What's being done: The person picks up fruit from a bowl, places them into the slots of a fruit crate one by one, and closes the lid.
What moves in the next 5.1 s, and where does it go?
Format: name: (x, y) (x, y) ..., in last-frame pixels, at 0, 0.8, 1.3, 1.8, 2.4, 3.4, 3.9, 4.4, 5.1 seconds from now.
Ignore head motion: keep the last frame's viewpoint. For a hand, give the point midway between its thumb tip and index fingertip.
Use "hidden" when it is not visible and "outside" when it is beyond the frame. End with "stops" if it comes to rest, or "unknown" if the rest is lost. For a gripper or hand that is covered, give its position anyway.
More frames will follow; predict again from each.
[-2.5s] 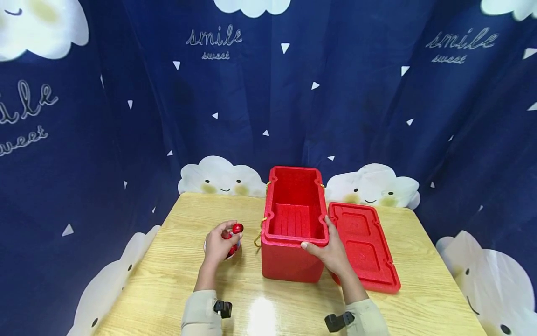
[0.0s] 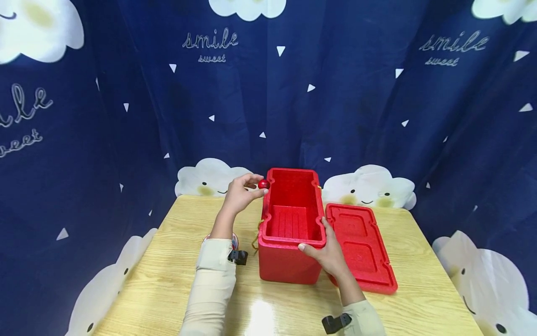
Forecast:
dark red cherry with stem: (263, 185) (277, 183) (286, 184) (290, 185) (300, 192) (302, 216) stops
left hand: (267, 185) (281, 183) (289, 183) (294, 185) (303, 191) (302, 196) (290, 197) (278, 205) (263, 215)

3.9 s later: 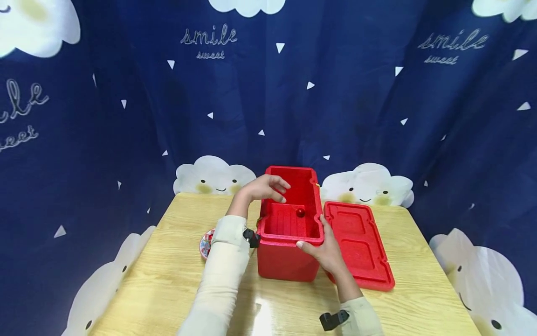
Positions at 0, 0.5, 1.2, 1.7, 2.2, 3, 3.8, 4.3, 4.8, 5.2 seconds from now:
left hand: (289, 195) (276, 203) (262, 213) (250, 218) (231, 225) (217, 230) (221, 233) (222, 237) (221, 244) (221, 242)

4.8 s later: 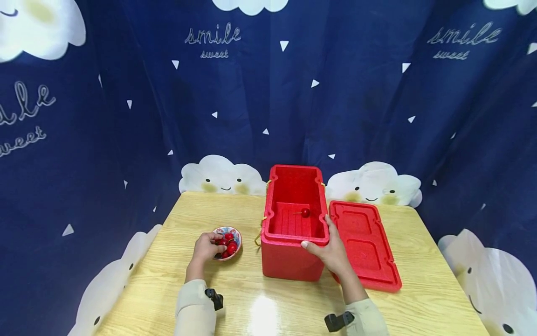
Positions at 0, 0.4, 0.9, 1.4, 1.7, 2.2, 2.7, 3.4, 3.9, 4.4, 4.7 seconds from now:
dark red cherry with stem: (218, 242) (219, 240) (220, 234) (222, 233) (223, 230) (229, 229) (233, 225) (243, 211) (248, 202) (253, 196) (257, 192)
left hand: (226, 243) (226, 241) (223, 235) (225, 235) (227, 231) (233, 229) (237, 224) (247, 211) (252, 201) (257, 195) (261, 191)

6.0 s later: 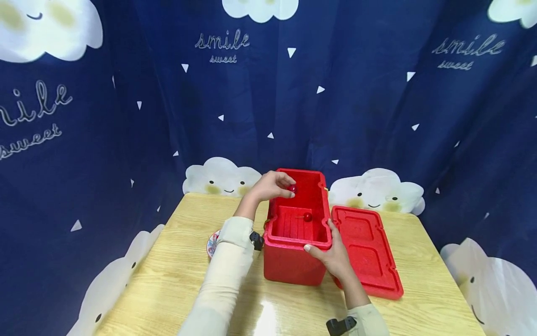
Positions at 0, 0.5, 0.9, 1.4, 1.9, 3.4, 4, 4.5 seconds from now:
dark red cherry with stem: (291, 189) (299, 188) (301, 184) (302, 191) (299, 199) hidden hidden hidden
left hand: (296, 190) (303, 188) (305, 184) (309, 193) (306, 201) (300, 203) (287, 213) (275, 219)

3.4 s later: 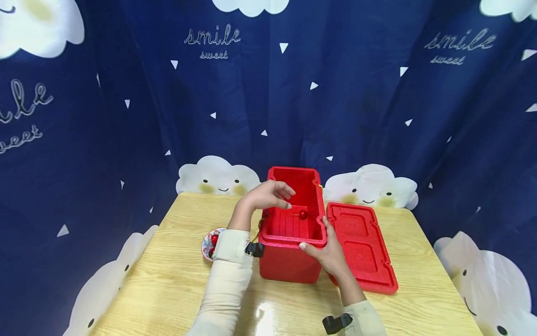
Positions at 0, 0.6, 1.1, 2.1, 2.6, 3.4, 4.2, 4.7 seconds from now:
left hand: (294, 201) (281, 212) (270, 218) (233, 233) (224, 242) (222, 245) (229, 248) (231, 249)

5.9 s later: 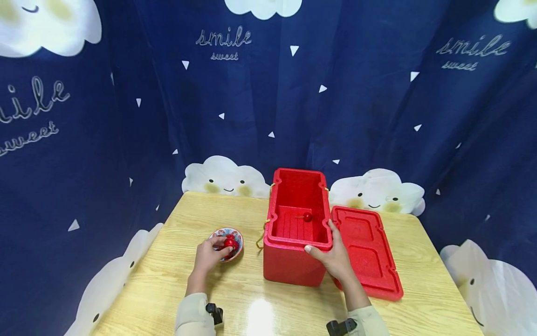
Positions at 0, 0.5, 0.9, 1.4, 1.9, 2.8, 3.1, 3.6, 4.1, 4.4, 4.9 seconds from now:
bright red cherry: (230, 244) (228, 241) (230, 236) (232, 229) (239, 218) (254, 200) (258, 194) (263, 187) (268, 181) (270, 177) (277, 171)
left hand: (232, 244) (230, 241) (233, 237) (235, 230) (242, 219) (256, 201) (260, 195) (264, 188) (270, 182) (272, 178) (279, 173)

